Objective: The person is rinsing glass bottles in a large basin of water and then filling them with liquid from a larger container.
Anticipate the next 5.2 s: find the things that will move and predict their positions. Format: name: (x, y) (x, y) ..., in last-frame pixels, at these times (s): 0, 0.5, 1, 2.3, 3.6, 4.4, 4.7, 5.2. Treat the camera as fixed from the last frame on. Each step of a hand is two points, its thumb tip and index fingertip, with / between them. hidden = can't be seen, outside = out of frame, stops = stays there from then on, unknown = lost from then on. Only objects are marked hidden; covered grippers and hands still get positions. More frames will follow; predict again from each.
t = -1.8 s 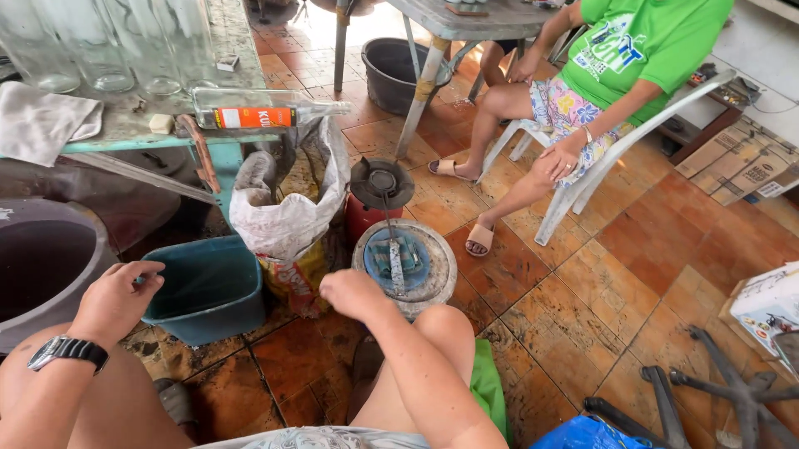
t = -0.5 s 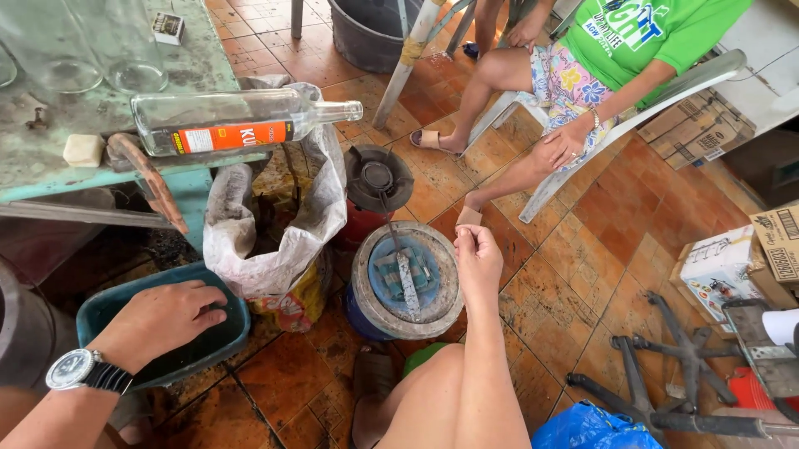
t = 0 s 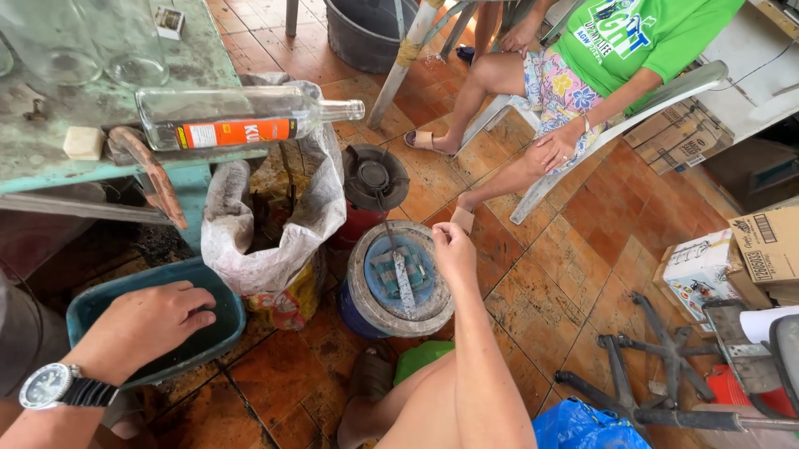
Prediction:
hooked metal rod with wrapped handle: (392, 242) (392, 242) (389, 236) (391, 210) (295, 206) stops
left hand: (210, 315)/(215, 306) (211, 310)/(214, 309) (202, 308)/(199, 312) (219, 168)/(211, 129) (224, 145)/(218, 86) (223, 147)/(210, 101) (227, 146)/(212, 91) (224, 146)/(211, 90)
right hand: (436, 228)/(431, 230) (403, 268)/(405, 268) (392, 267)/(408, 267) (385, 261)/(370, 281) (307, 270)/(303, 295) stops

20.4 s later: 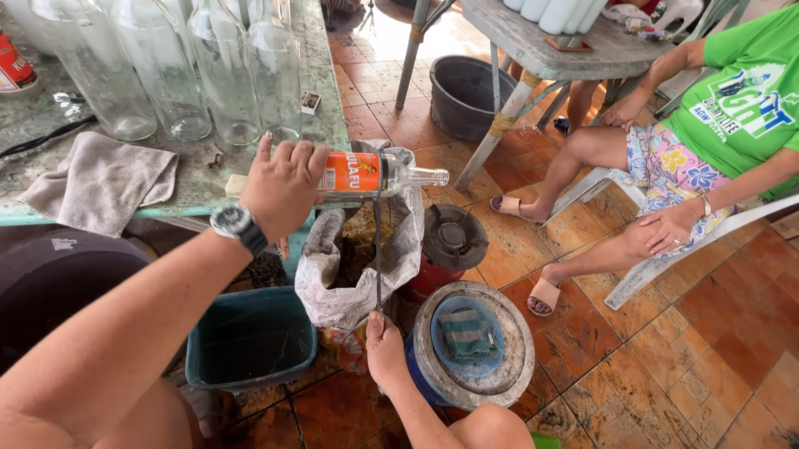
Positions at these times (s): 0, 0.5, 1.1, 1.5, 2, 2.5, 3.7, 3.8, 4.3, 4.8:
left hand: (329, 201)/(325, 152) (325, 196)/(327, 153) (317, 189)/(325, 147) (322, 195)/(324, 147) (315, 190)/(329, 147) (327, 196)/(328, 150) stops

